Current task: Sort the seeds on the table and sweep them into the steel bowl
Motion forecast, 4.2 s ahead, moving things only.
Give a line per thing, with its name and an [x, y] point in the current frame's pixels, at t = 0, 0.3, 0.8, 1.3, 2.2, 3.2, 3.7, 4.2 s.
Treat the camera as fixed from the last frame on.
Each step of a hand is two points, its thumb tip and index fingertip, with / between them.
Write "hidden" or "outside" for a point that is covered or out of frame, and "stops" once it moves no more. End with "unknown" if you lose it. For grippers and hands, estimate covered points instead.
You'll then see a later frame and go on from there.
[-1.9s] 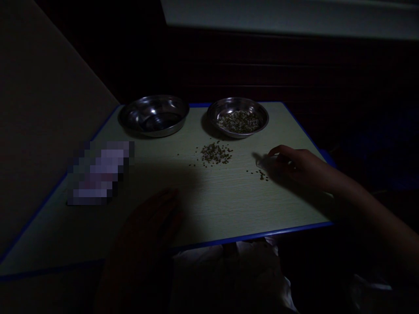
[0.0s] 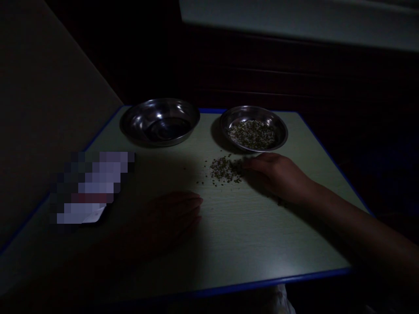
small clear plastic scraper: [247, 162] [245, 170] [255, 169] [264, 178] [271, 185] [262, 168] [269, 177] [271, 177]
right hand: [255, 172]/[241, 167] [256, 181]/[239, 175] [270, 178]/[256, 171] [276, 183]/[261, 182] [279, 192]/[270, 199] [266, 178]/[256, 174] [276, 183]/[265, 182] [284, 182]/[267, 176]

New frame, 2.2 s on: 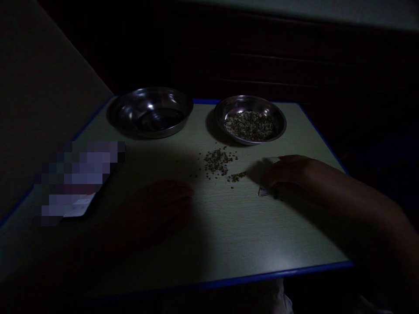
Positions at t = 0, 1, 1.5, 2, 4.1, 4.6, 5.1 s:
small clear plastic scraper: [267, 178] [259, 160] [266, 169] [268, 170] [278, 179] [274, 177] [265, 171]
right hand: [275, 185]/[266, 192] [262, 171]/[253, 167] [273, 176]/[262, 175] [281, 175]/[264, 168] [288, 183]/[274, 187] [282, 180]/[264, 182] [277, 175]/[262, 172]

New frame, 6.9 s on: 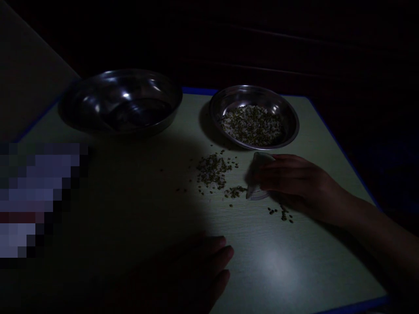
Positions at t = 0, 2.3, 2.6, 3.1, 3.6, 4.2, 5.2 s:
small clear plastic scraper: [258, 177] [261, 174] [249, 163] [259, 179] [256, 183] [253, 182] [260, 182]
left hand: [211, 310]/[229, 280] [197, 304]/[224, 268] [198, 302]/[223, 268] [200, 308]/[223, 270] [201, 313]/[224, 270] [201, 308]/[224, 269] [200, 309]/[224, 268]
right hand: [274, 191]/[255, 188] [276, 186]/[253, 181] [261, 178]/[243, 170] [277, 194]/[255, 184] [272, 197]/[255, 188] [272, 192]/[251, 183] [276, 195]/[255, 191]

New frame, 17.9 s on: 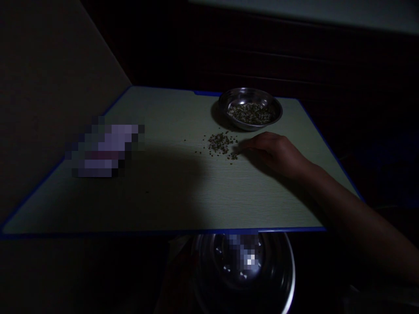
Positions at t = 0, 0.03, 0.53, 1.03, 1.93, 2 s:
small clear plastic scraper: [242, 148] [242, 148] [244, 159] [249, 173] [260, 164] [260, 164]
small cluster of greenish seeds: [233, 155] [233, 155] [237, 164] [244, 179] stops
right hand: [252, 152]/[240, 148] [251, 152]/[239, 148] [256, 163]/[240, 160] [267, 180]/[247, 176] [273, 167]/[261, 165] [273, 167]/[261, 164]

